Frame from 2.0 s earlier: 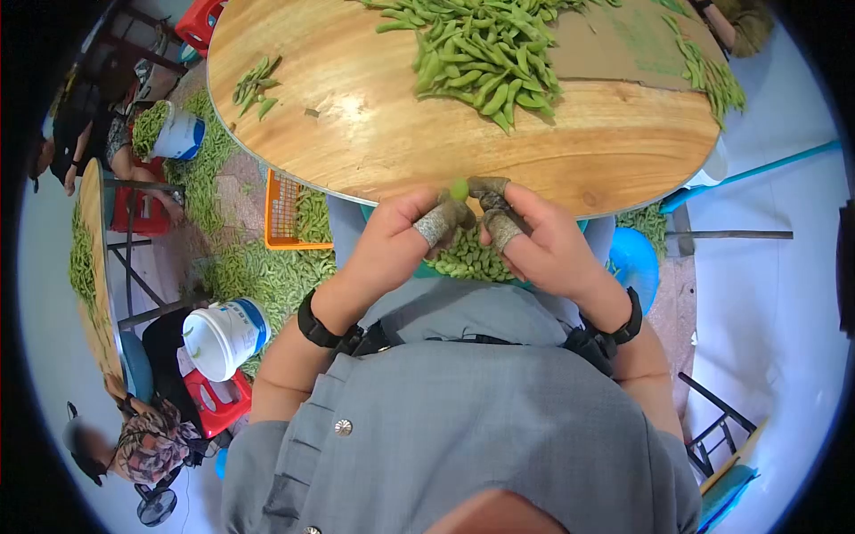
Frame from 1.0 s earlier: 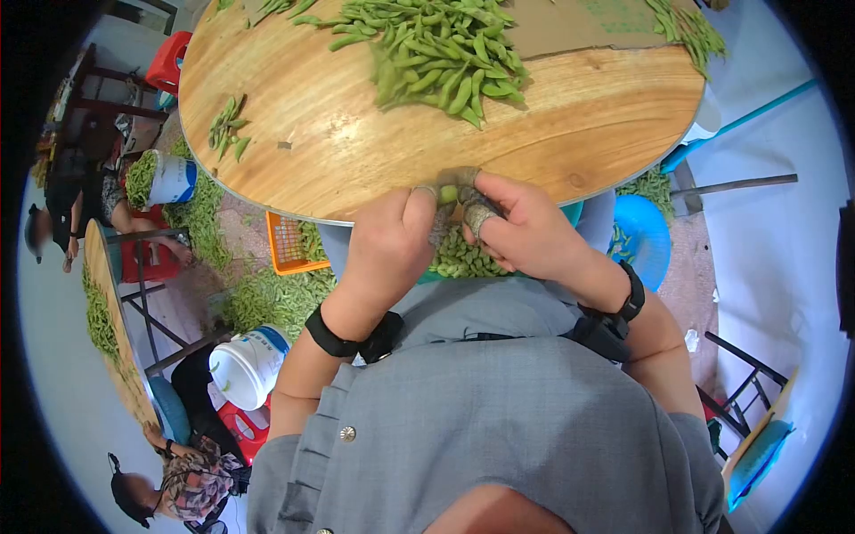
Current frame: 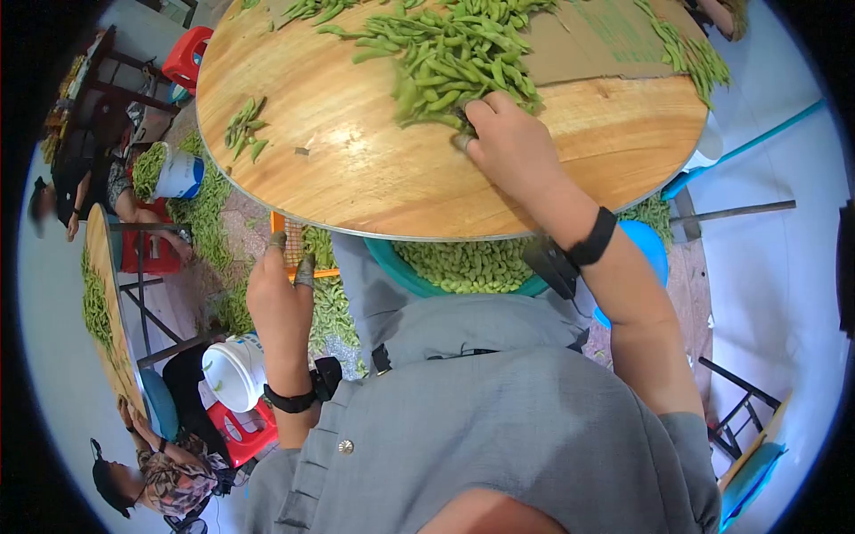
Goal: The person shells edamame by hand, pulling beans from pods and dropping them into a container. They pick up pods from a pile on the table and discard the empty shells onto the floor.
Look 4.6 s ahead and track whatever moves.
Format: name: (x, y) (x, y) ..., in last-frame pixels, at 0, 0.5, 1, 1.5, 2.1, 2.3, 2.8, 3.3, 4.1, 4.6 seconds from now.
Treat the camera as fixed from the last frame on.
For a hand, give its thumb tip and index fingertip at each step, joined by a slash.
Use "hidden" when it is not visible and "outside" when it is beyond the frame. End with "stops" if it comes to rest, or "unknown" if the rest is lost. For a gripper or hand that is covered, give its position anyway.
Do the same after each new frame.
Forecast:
green edamame pod: (484, 148) (482, 158) (464, 181) (470, 224) (466, 214) (473, 232) (469, 234) (473, 231) (471, 226) (464, 219)
left hand: (302, 262)/(286, 241) (460, 184)/(481, 172) (462, 214)/(463, 201) (460, 246)/(473, 236) (464, 242)/(473, 252) (475, 257)/(476, 265) (447, 253)/(477, 257) (465, 245)/(480, 257) (468, 241)/(458, 237) (436, 226)/(467, 229)
right hand: (468, 137)/(474, 116) (497, 144)/(488, 151) (502, 224)/(481, 202) (506, 246)/(469, 228) (508, 228)/(489, 207) (503, 230)/(499, 207) (489, 254)/(477, 257) (489, 218)/(478, 220) (487, 204)/(479, 207) (492, 205)/(480, 209)

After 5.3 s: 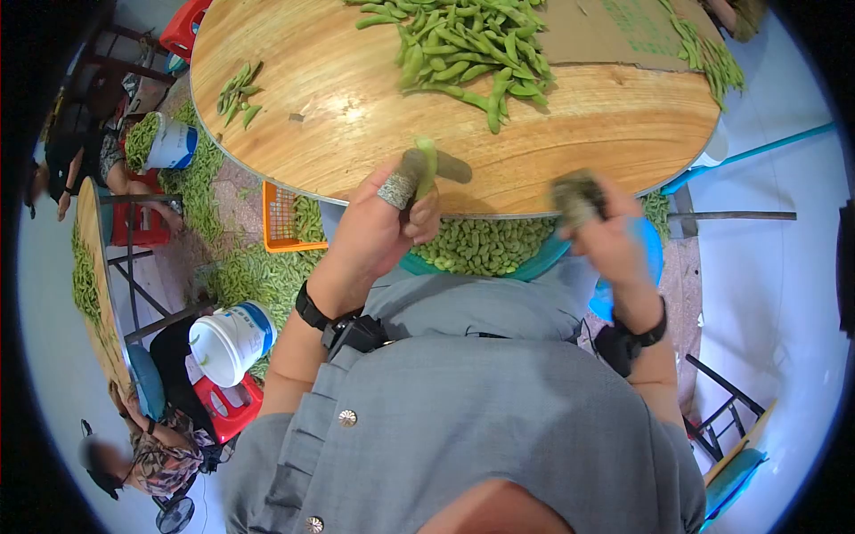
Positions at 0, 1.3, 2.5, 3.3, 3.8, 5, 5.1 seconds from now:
green edamame pod: (425, 166) (464, 171) (475, 200) (466, 227) (461, 213) hidden hidden
green edamame pod: (493, 117) (493, 117) (493, 117) (493, 117) (493, 117) (490, 203) (494, 187)
left hand: (412, 166)/(444, 163) (455, 203)/(463, 201) (453, 208)/(463, 216) (467, 255)/(472, 253) (458, 236)/(457, 231) (472, 208)/(482, 195) (474, 208)/(485, 222)
right hand: (568, 203)/(559, 184) (510, 225)/(475, 185) (495, 190)/(491, 201) (483, 231)/(481, 233) (486, 221)/(478, 212) (515, 221)/(511, 195) (517, 209)/(511, 182)

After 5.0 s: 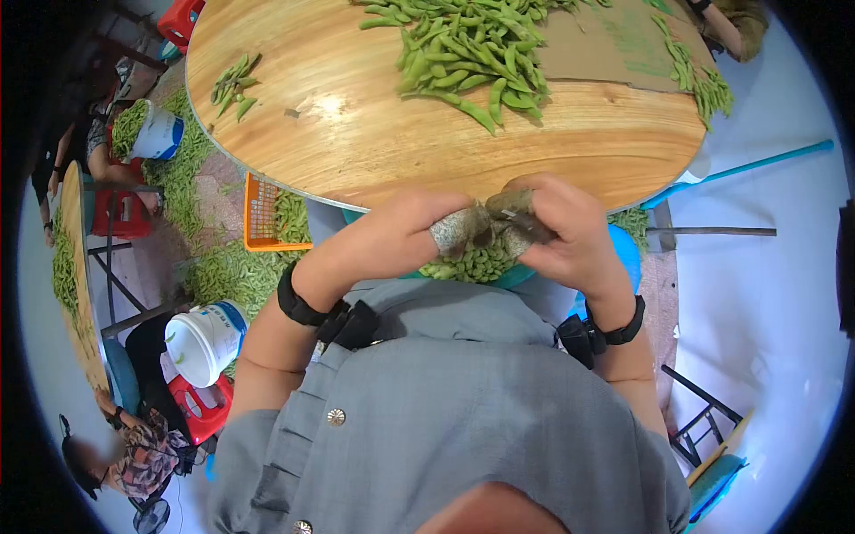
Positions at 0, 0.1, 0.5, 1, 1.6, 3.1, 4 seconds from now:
green edamame pod: (482, 211) (487, 195) (469, 176) (472, 198) (471, 185) hidden hidden
green edamame pod: (478, 116) (478, 116) (478, 116) (478, 116) (478, 116) (478, 116) (463, 185)
left hand: (469, 214)/(479, 202) (471, 214)/(480, 229) (455, 201)/(467, 209) (462, 226)/(462, 216) (451, 211)/(456, 196) (275, 234)/(265, 207) (450, 203)/(466, 209)
right hand: (510, 228)/(507, 204) (512, 217)/(508, 191) (504, 226)/(479, 208) (501, 236)/(469, 194) (497, 219)/(471, 189) (478, 177)/(483, 159) (509, 230)/(481, 196)

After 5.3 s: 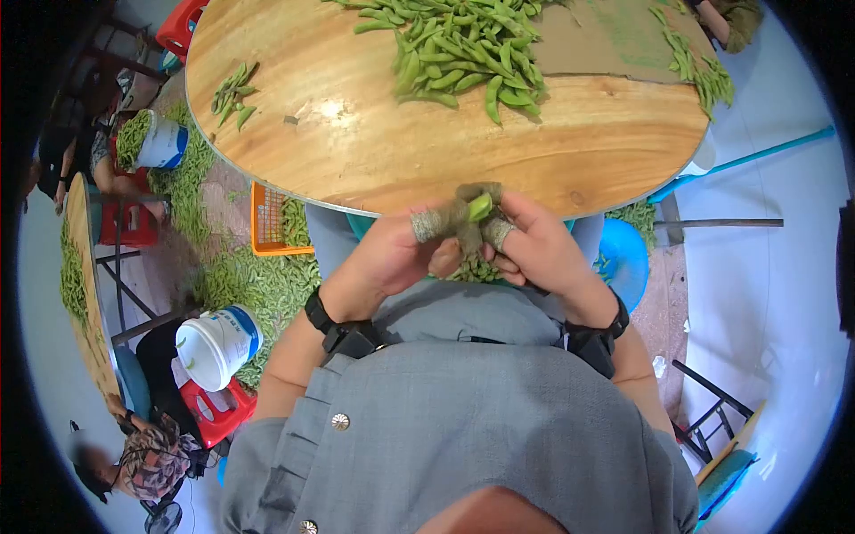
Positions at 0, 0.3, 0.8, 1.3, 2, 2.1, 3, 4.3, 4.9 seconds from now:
green edamame pod: (478, 207) (470, 210) (465, 217) (398, 212) hidden hidden hidden hidden hidden
green edamame pod: (492, 100) (492, 100) (492, 100) (492, 100) (470, 170) (467, 178) (465, 188) (474, 199) (470, 216)
left hand: (451, 203)/(474, 225) (448, 209)/(469, 237) (451, 219)/(458, 233) (386, 227)/(395, 211) (455, 192)/(464, 189) (454, 193)/(457, 186) (459, 217)/(447, 209) (458, 198)/(480, 205) (456, 240)/(463, 234)
right hand: (496, 236)/(464, 209) (486, 208)/(471, 206) (486, 219)/(479, 215) (477, 243)/(479, 223) (479, 198)/(475, 188) (487, 185)/(485, 177) (489, 221)/(462, 198) (520, 217)/(487, 195) (495, 231)/(509, 210)

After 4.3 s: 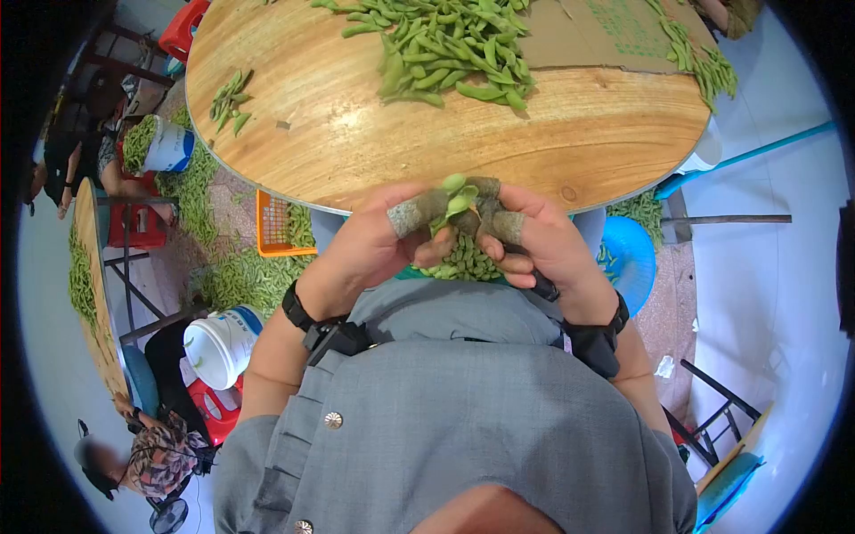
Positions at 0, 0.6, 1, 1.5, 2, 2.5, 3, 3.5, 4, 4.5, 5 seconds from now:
green edamame pod: (458, 198) (456, 215) (462, 300) (460, 270) (431, 227) (458, 261) (387, 217) hidden hidden hidden hidden
green edamame pod: (478, 91) (478, 91) (478, 91) (478, 91) (478, 91) (478, 91) (478, 91) (457, 85) (435, 197) stops
left hand: (435, 197)/(459, 204) (438, 240)/(447, 233) (433, 299)/(449, 291) (442, 281)/(454, 269) (407, 249)/(413, 249) (446, 284)/(450, 287) (364, 246)/(376, 234) (271, 221)/(257, 201) (413, 213)/(437, 231) (417, 215)/(427, 211) (412, 203)/(430, 214)
right hand: (501, 216)/(467, 194) (480, 230)/(494, 208) (477, 294)/(464, 268) (477, 260)/(465, 246) (474, 246)/(475, 231) (465, 275)/(468, 254) (456, 263)/(459, 239) (453, 115)/(458, 96) (448, 191)/(436, 176) (472, 226)/(440, 189) (473, 224)/(436, 192)

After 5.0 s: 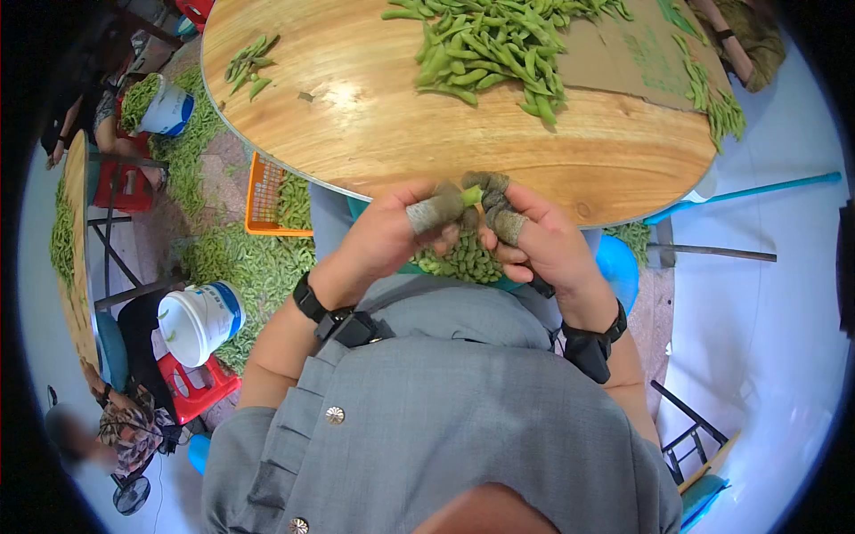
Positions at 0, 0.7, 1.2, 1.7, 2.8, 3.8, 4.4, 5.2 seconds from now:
green edamame pod: (470, 196) (476, 199) (467, 227) (293, 182) hidden hidden hidden hidden
green edamame pod: (545, 111) (545, 111) (545, 111) (541, 125) (474, 187) (477, 184) (475, 201) (448, 190)
left hand: (448, 197)/(462, 210) (457, 221)/(466, 221) (435, 240)/(456, 217) (308, 199)/(298, 167) (464, 210)/(473, 204) (457, 210)/(455, 197) (450, 220)/(461, 204) (431, 206)/(444, 206)
right hand: (503, 226)/(471, 190) (502, 233)/(478, 202) (493, 253)/(500, 233) (564, 147)/(572, 140) (515, 237)/(485, 190) (506, 225)/(480, 195) (491, 229)/(496, 209) (487, 246)/(487, 216)

